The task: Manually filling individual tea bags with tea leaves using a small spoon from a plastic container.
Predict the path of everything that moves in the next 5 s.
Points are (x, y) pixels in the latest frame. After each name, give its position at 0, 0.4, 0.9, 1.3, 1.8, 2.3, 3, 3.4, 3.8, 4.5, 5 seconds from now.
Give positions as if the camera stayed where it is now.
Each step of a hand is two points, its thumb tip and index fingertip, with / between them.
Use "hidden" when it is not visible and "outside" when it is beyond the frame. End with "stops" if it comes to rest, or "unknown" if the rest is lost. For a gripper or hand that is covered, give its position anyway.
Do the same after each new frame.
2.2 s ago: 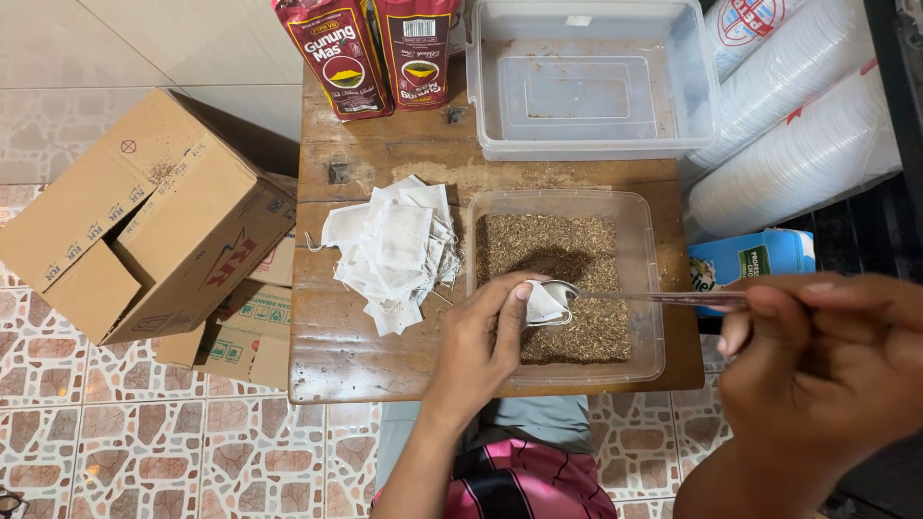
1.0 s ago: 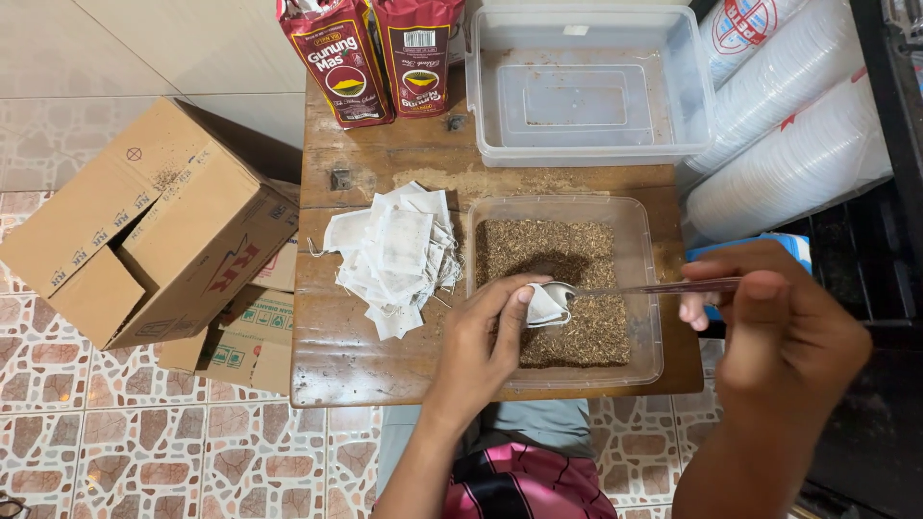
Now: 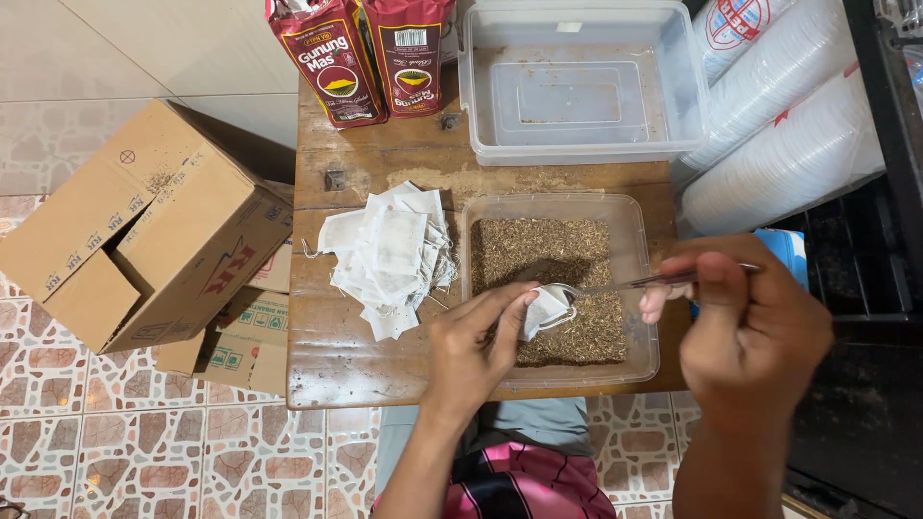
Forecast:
long metal spoon: (639, 283) (644, 267) (639, 302) (603, 306) (565, 289) stops
white drawstring tea bag: (545, 310) (544, 309) (533, 297) (534, 295) (543, 304) (541, 301) (548, 299) (550, 308) (547, 312) (581, 279) (584, 286)
left hand: (527, 302)/(535, 286) (530, 302)/(534, 285) (516, 296)/(517, 274) (513, 289)/(515, 273) (524, 296)/(527, 279) (515, 285)/(521, 270) (549, 315)/(534, 283) (561, 330)/(544, 274) (557, 324)/(554, 286) (459, 284)/(469, 247) (457, 281)/(474, 253)
right hand: (720, 244)/(675, 272) (738, 220)/(692, 246) (719, 269)/(690, 276) (658, 282)/(675, 266) (570, 305)/(575, 305) (568, 318)/(565, 303) (565, 318)/(564, 320) (570, 306)/(563, 287) (577, 299)/(564, 294) (605, 295)/(611, 299) (617, 272)/(620, 273)

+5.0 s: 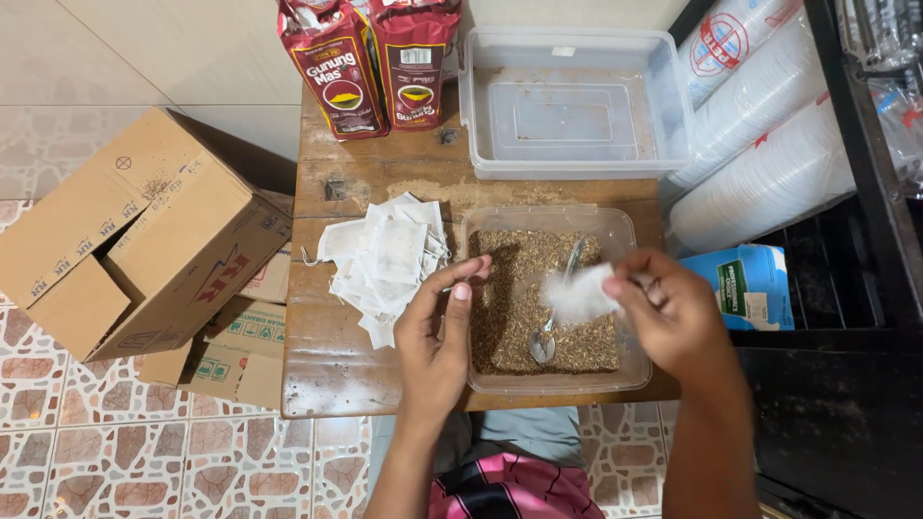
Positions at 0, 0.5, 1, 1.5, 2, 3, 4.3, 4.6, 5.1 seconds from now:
white drawstring tea bag: (580, 294) (590, 309) (597, 310) (598, 300) (579, 288) (619, 280) (609, 297) (680, 213) (648, 62)
left hand: (460, 286)/(477, 259) (454, 285)/(473, 260) (453, 287)/(472, 265) (463, 293)/(485, 273) (500, 312)/(505, 276) (451, 296)/(472, 272) (457, 288)/(472, 269) (456, 287)/(468, 269) (439, 291)/(452, 275)
right hand: (611, 281)/(615, 282) (616, 283)/(617, 283) (626, 289)/(634, 294) (619, 278)/(627, 279) (605, 288)/(607, 281) (639, 298)/(648, 299) (630, 279)/(636, 275) (707, 195)/(715, 196) (672, 52)/(659, 53)

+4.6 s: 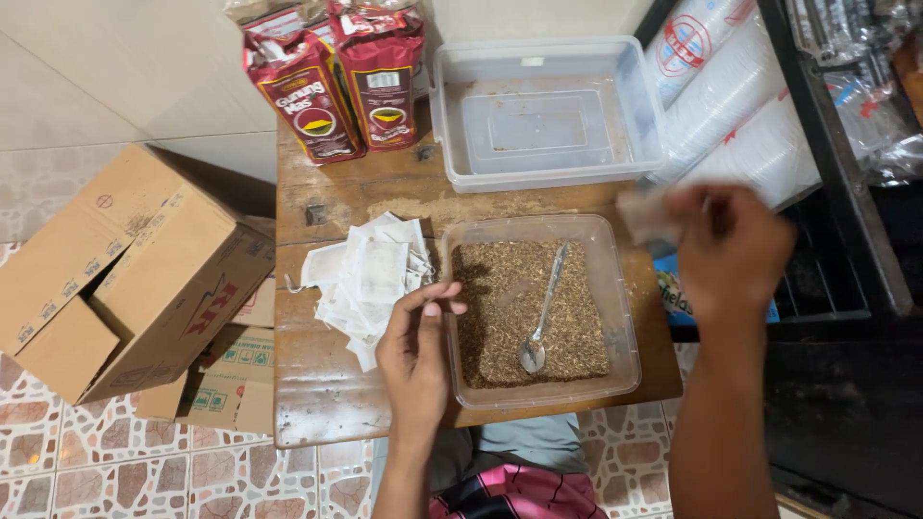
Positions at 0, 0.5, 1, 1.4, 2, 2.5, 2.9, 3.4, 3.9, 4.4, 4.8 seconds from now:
white drawstring tea bag: (649, 216) (611, 68) (605, 75) (603, 63) stops
white drawstring tea bag: (379, 272) (379, 272) (379, 272) (379, 272) (379, 272) (379, 272) (379, 272) (379, 272) (380, 270) (419, 284) (525, 328)
left hand: (433, 307)/(445, 287) (418, 312)/(431, 293) (416, 306)/(428, 289) (417, 304)/(431, 289) (420, 301)/(434, 285) (417, 302)/(432, 286) (414, 317)/(437, 286) (401, 295)/(388, 271) (392, 301)/(383, 270) (411, 309)/(413, 294) (522, 348)/(511, 297)
right hand: (678, 195)/(685, 195) (636, 55)/(623, 57) (631, 62)/(623, 67) (641, 52)/(613, 55) (610, 52)/(609, 38) (612, 58)/(615, 29) (623, 79)/(625, 114) (568, 290)/(566, 283) (580, 308)/(574, 301) (567, 310)/(574, 292) (546, 318)/(536, 305)

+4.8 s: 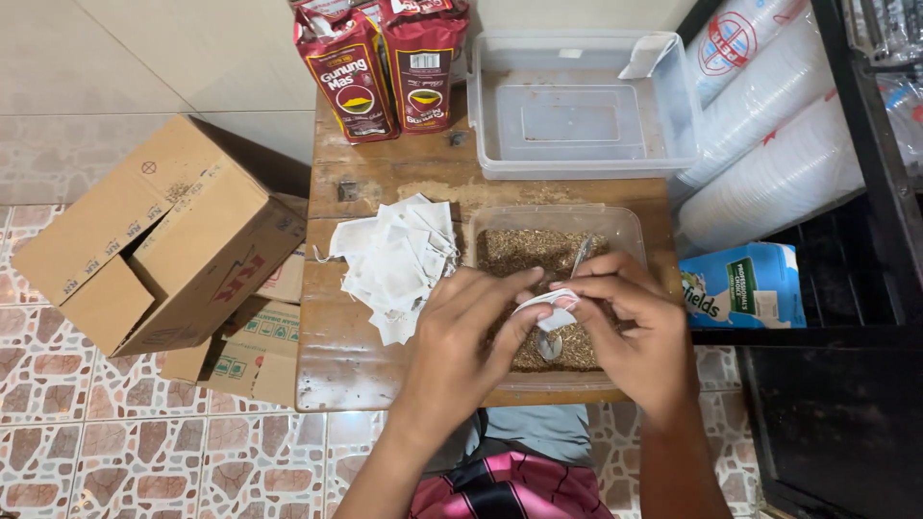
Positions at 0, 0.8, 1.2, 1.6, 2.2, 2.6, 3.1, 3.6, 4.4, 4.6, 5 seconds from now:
long metal spoon: (565, 294) (565, 294) (565, 294) (565, 294) (565, 294) (565, 294) (565, 294) (565, 294) (568, 298) (566, 302) (575, 312)
white drawstring tea bag: (549, 306) (568, 300) (575, 313) (565, 311) (551, 334) (548, 358) (551, 340) (551, 327) (514, 304) (514, 305) (507, 300)
left hand: (547, 322)/(539, 272) (556, 312)/(551, 303) (558, 323)/(551, 318) (554, 325)/(547, 317) (573, 366)/(565, 301) (583, 409)/(586, 341) (580, 383)/(570, 326) (572, 355)/(567, 315) (530, 321)/(527, 285) (531, 321)/(526, 283) (524, 315)/(514, 279)
right hand: (570, 299)/(562, 286) (584, 301)/(580, 298) (597, 311)/(604, 292) (591, 313)/(571, 320) (599, 322)/(571, 331) (575, 358)/(557, 361) (605, 344)/(570, 354) (607, 326)/(570, 333) (598, 260)/(590, 265) (593, 258)/(590, 262) (624, 283)/(605, 274)

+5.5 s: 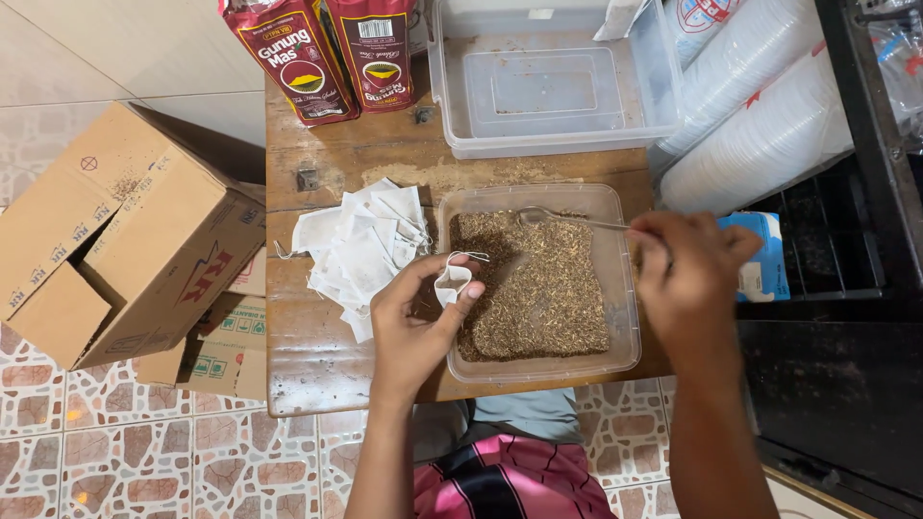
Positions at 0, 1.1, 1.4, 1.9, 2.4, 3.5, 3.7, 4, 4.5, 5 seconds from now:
long metal spoon: (594, 223) (582, 286) (550, 266) (543, 304) (608, 287) (657, 294) (641, 294) (635, 292) (619, 291) (623, 298)
white drawstring tea bag: (453, 284) (450, 284) (448, 283) (448, 283) (451, 281) (502, 296) (506, 299) (512, 305) (512, 300) (508, 298)
left hand: (476, 286)/(463, 261) (474, 285)/(461, 260) (476, 291)/(459, 257) (473, 285)/(463, 258) (474, 284)/(463, 257) (513, 313)/(513, 262) (520, 319)/(518, 263) (523, 324)/(529, 260) (527, 322)/(530, 251) (519, 321)/(521, 247)
right hand: (646, 234)/(630, 234) (641, 306)/(627, 300) (610, 292)/(591, 280) (597, 317)/(579, 303) (654, 308)/(641, 301) (751, 272)/(754, 254) (734, 271)/(739, 253) (722, 263)/(726, 248) (692, 268)/(716, 246) (711, 281)/(745, 265)

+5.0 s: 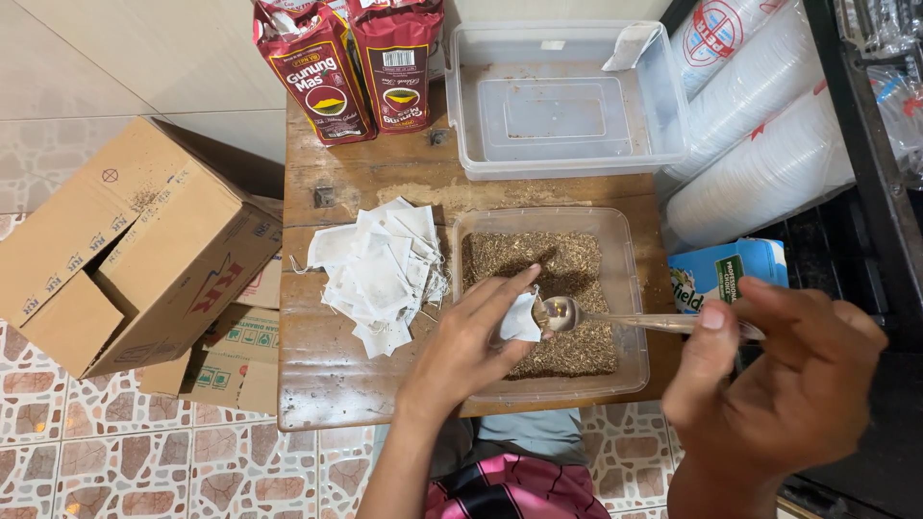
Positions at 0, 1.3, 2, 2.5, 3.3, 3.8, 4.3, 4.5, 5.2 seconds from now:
long metal spoon: (637, 320) (582, 346) (651, 320) (628, 308) (625, 307) (629, 308) (625, 312) (626, 312) (616, 314)
white drawstring tea bag: (521, 317) (494, 298) (504, 301) (506, 308) (510, 312) stops
left hand: (531, 340)/(535, 268) (508, 309)/(489, 250) (516, 318)/(506, 255) (512, 326)/(517, 260) (522, 334)/(523, 259) (522, 335)/(524, 258) (519, 335)/(524, 257) (521, 336)/(524, 258) (511, 337)/(523, 259)
right hand: (723, 306)/(755, 291) (638, 346)/(641, 310) (743, 313)/(758, 292) (727, 297)/(741, 274) (716, 286)/(742, 261) (718, 291)/(751, 268) (716, 297)/(755, 282) (714, 299)/(755, 282) (706, 299)/(743, 279)

